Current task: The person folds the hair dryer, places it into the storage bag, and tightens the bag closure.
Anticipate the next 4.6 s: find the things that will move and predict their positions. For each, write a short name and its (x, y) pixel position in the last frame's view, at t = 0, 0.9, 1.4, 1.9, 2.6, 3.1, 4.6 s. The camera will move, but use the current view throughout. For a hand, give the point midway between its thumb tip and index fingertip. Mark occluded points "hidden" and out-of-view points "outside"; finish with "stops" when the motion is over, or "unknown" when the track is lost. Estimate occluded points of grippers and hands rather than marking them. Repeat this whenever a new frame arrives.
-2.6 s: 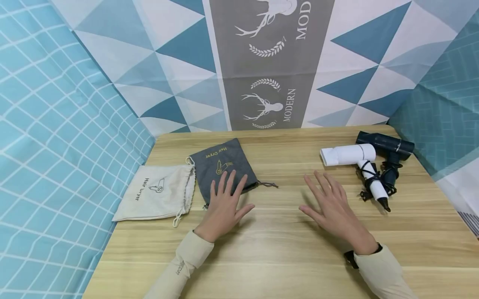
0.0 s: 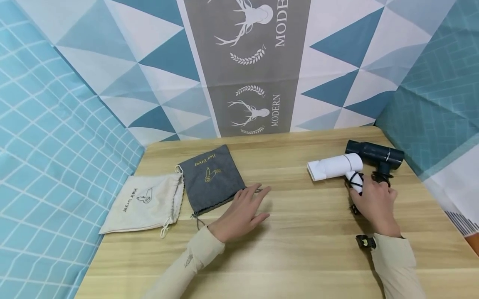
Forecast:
white folding hair dryer: (344, 166) (345, 166) (345, 167) (347, 165) (345, 165) (340, 164) (333, 166)
left hand: (267, 202) (301, 184) (317, 177) (332, 167) (331, 168) (327, 171) (322, 173)

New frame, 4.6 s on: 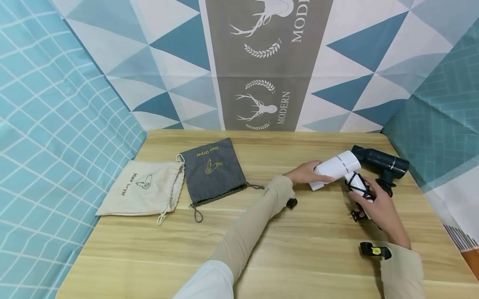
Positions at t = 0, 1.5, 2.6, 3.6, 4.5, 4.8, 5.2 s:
white folding hair dryer: (341, 168) (317, 170) (280, 188) (254, 185) (252, 184) stops
left hand: (327, 174) (304, 180) (271, 201) (246, 194) (246, 191) stops
right hand: (356, 185) (337, 187) (303, 204) (289, 206) stops

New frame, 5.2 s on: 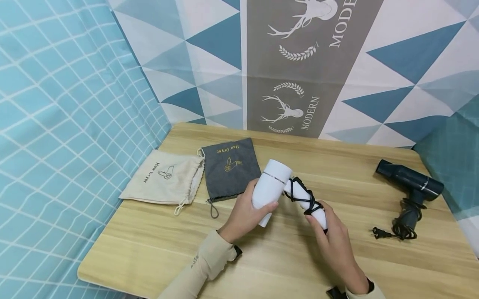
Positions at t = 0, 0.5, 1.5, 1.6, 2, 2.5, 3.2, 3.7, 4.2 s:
white folding hair dryer: (272, 185) (275, 187) (270, 199) (270, 199) (269, 200) (269, 200) (270, 203) (272, 205) (274, 203)
right hand: (310, 212) (307, 211) (298, 218) (298, 219) (298, 218) (296, 218) (292, 221) (288, 222) (287, 226)

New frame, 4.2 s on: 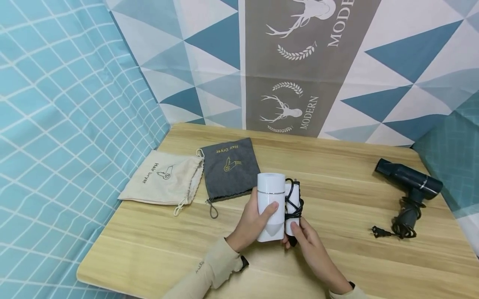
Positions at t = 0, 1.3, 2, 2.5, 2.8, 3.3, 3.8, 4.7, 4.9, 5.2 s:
white folding hair dryer: (274, 203) (276, 202) (261, 213) (253, 234) (258, 233) (268, 216) (268, 215) (277, 207) stops
dark gray drawstring bag: (231, 168) (232, 176) (235, 172) (258, 181) (260, 184) (255, 176) (251, 175) (268, 171) (266, 173) (270, 172)
left hand: (270, 196) (222, 204) (229, 184) (253, 188) (250, 194) (239, 188) (253, 185) (252, 186) (257, 193) (260, 182)
right hand: (287, 226) (293, 223) (284, 228) (282, 235) (287, 238) (291, 231) (289, 229) (297, 219) stops

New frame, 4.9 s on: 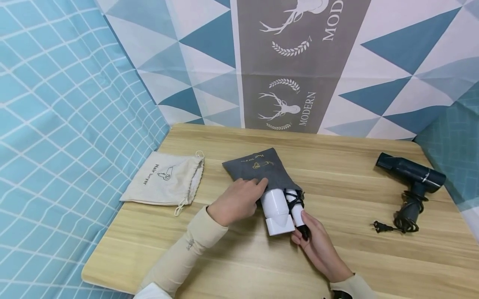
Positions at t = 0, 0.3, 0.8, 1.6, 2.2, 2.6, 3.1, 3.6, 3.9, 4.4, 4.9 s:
white folding hair dryer: (277, 205) (277, 205) (276, 204) (274, 202) (279, 203) (275, 214) (272, 221) (279, 223) (291, 227) (288, 226) hidden
dark gray drawstring bag: (263, 171) (266, 170) (264, 170) (268, 165) (265, 176) (258, 179) (251, 184) (266, 187) (269, 190) (264, 193) (265, 195)
left hand: (255, 192) (257, 181) (246, 187) (251, 179) (258, 202) (269, 205) (273, 205) (280, 218) (289, 223) (285, 212) (281, 209)
right hand: (296, 216) (296, 215) (296, 214) (294, 215) (298, 213) (290, 215) (286, 220) (296, 221) (295, 220) (288, 218) (286, 211)

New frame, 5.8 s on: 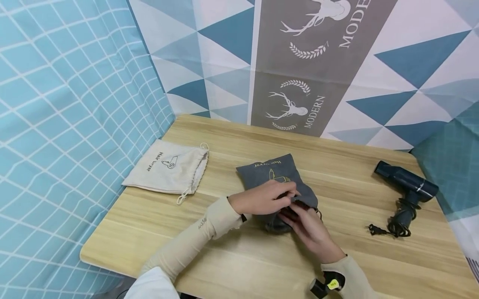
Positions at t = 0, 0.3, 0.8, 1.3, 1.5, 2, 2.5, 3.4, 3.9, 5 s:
left hand: (285, 199) (288, 202) (279, 217) (268, 225) (262, 219) (239, 219) (242, 192) (227, 206) (226, 207) (220, 201)
right hand: (285, 199) (283, 199) (284, 208) (280, 226) (289, 220) (290, 209) (291, 216) (295, 231) (296, 231) (320, 226)

